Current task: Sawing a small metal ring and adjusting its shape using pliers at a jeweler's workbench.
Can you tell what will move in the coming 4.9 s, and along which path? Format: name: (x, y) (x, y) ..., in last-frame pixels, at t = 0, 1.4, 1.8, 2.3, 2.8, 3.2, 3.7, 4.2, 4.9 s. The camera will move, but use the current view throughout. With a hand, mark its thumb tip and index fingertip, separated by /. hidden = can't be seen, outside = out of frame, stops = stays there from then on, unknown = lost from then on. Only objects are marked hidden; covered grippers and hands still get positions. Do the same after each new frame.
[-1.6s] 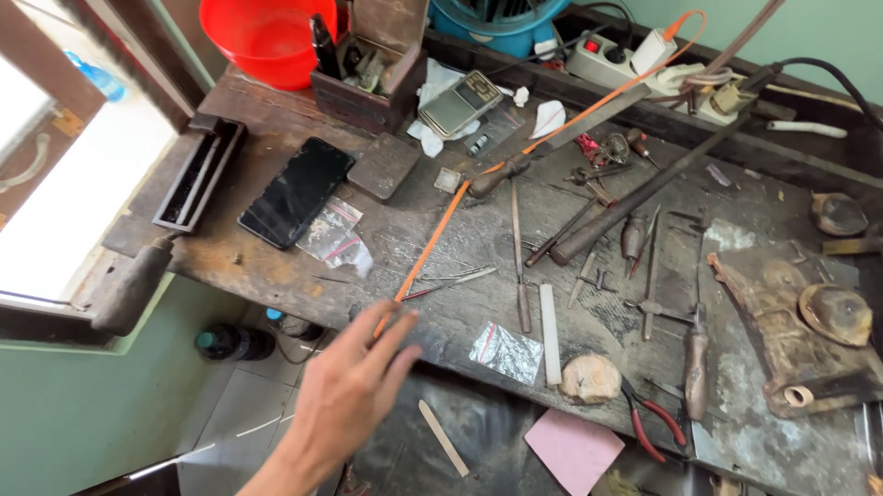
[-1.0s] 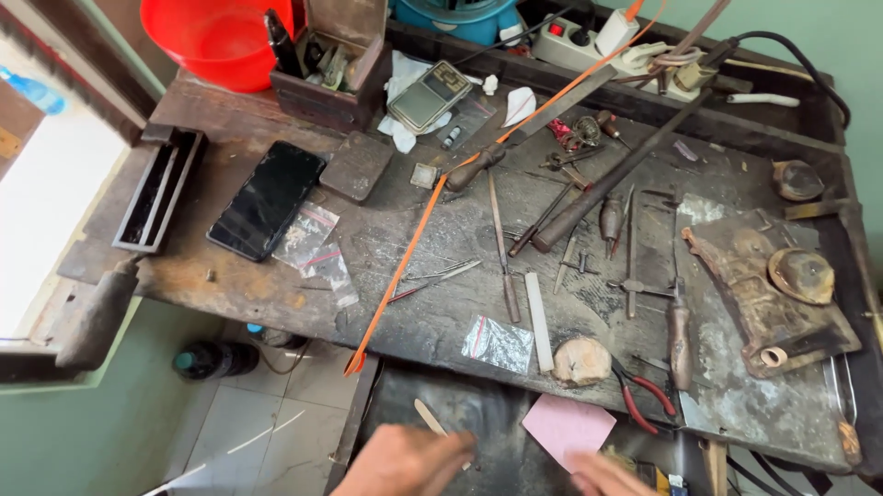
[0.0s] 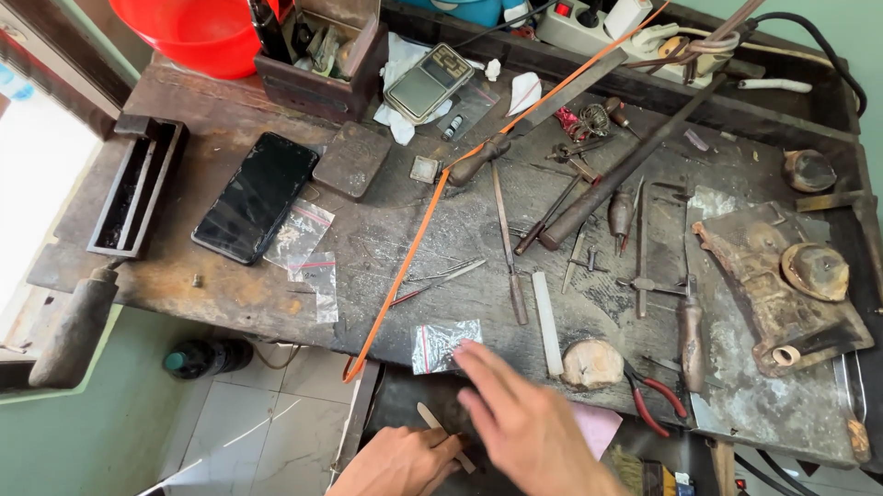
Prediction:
clear zip bag with silver bits: (446, 346) (441, 313) stops
small square box: (425, 169) (425, 169) (413, 166) (487, 134) (469, 161) (475, 165) (482, 169) (488, 174) (488, 174)
digital pocket scale: (428, 83) (428, 83) (428, 83) (428, 83) (428, 83) (428, 83) (408, 92) (498, 57) (478, 96)
large flat file with wooden handle: (527, 124) (527, 124) (527, 124) (527, 124) (560, 123) (551, 136) (545, 143) stops
left hand: (454, 462)/(443, 452) (455, 470)/(455, 443) (453, 466)/(453, 444) (451, 463)/(453, 439) (452, 459)/(454, 436) (453, 463)/(454, 439) stops
right hand: (462, 395)/(457, 348) (422, 176)/(428, 146) (416, 180)/(429, 163) (487, 144)/(495, 127) (480, 168)/(469, 153) (480, 216)/(468, 194) (388, 132)/(391, 63) (479, 55)/(479, 48) (332, 204)/(344, 112)

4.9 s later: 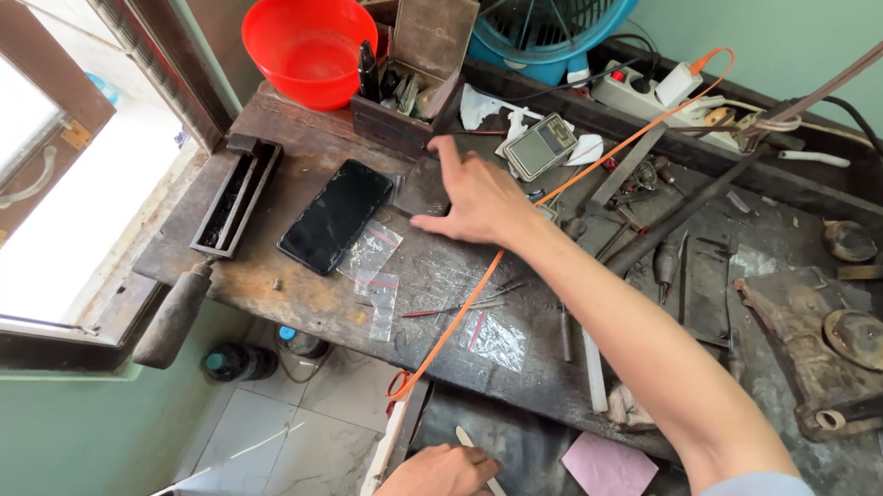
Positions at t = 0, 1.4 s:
square steel block: (421, 189) (454, 186)
left hand: (486, 485)/(486, 473) outside/(519, 473)
right hand: (411, 230)/(431, 152) outside/(695, 473)

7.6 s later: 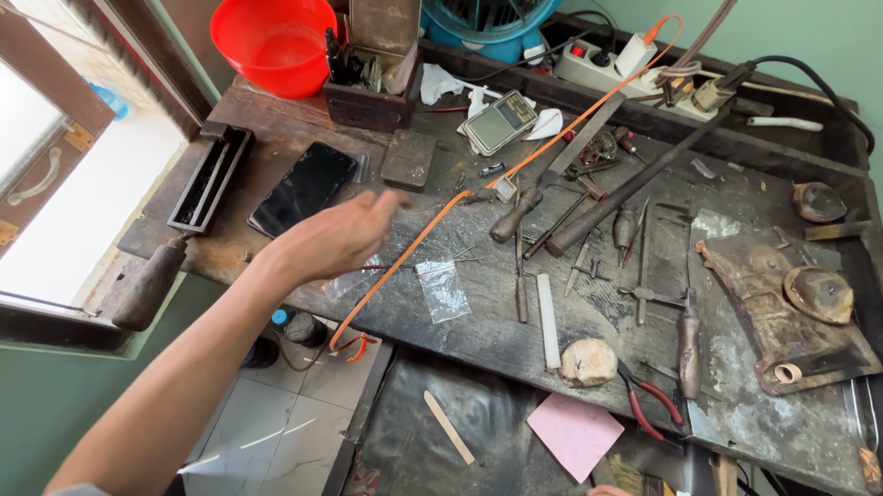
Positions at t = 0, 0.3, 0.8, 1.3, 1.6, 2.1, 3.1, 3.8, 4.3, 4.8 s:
red-handled pliers: (643, 395) (643, 395) (643, 395) (643, 395) (643, 395) (643, 395) (632, 374) (587, 408) (585, 414) (578, 410)
small metal ring: hidden hidden (449, 373) (487, 391) (488, 384) (565, 397) (559, 359) (567, 384) (564, 390) (555, 381)
left hand: (384, 232)/(392, 212) (373, 216)/(387, 213) (442, 372)/(452, 371) (475, 393)/(488, 393) (482, 386)/(495, 384) (562, 404)/(560, 395) (560, 366)/(558, 358) (566, 386)/(567, 381) (561, 387)/(567, 385) (554, 382)/(559, 378)

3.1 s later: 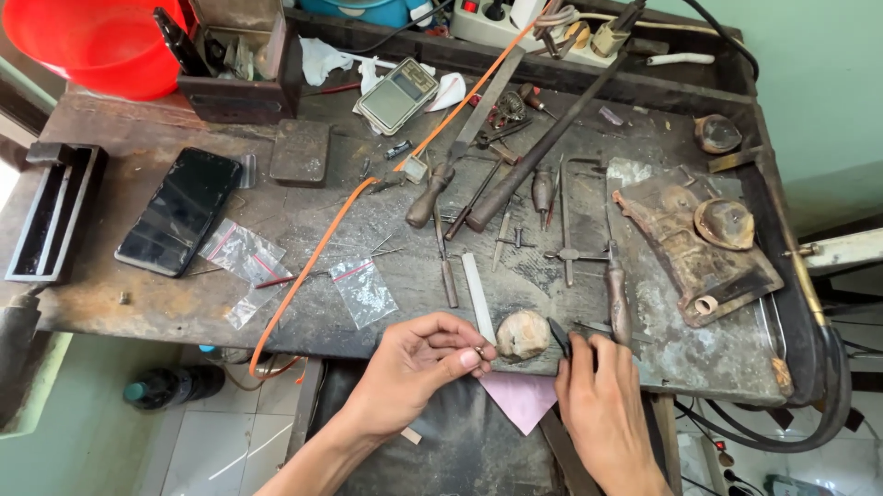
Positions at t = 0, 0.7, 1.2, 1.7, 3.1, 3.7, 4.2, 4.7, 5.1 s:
red-handled pliers: (563, 340) (514, 394) (518, 397) (510, 394) (485, 415) (484, 452) (475, 474) (483, 466) (483, 466)
small metal ring: (480, 350) (493, 372) (495, 376) (486, 367) hidden hidden hidden (472, 418) (472, 416)
left hand: (481, 357)/(479, 348) (493, 375)/(493, 369) (490, 374)/(496, 371) (484, 369)/(489, 364) (440, 329)/(434, 309) (408, 420)/(399, 413) (400, 393)/(420, 377) (476, 422)/(469, 420) (465, 410)/(477, 433)
right hand: (566, 366)/(575, 333) (511, 400)/(494, 423) (506, 402)/(517, 424) (499, 396)/(491, 402) (480, 403)/(454, 397) (486, 456)/(515, 473) (458, 452)/(486, 444) (477, 434)/(473, 413) (485, 423)/(478, 416)

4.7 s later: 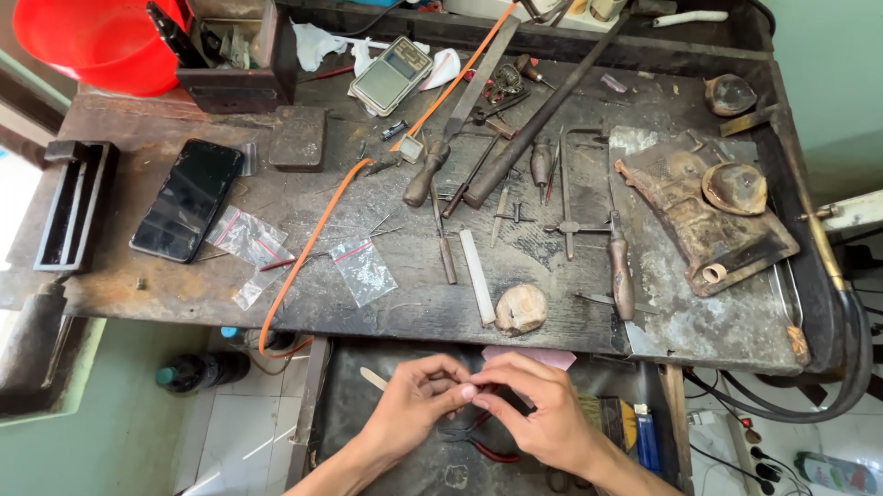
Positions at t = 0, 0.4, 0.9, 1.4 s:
round clay crucible: (735, 187) (735, 187) (735, 187) (782, 139)
left hand: (477, 389)/(471, 388) (466, 378)/(479, 400) (477, 397)/(488, 389) (488, 427)/(493, 407)
right hand: (474, 398)/(470, 379) (483, 388)/(476, 381) (732, 213)/(724, 220) (823, 137)/(832, 135)

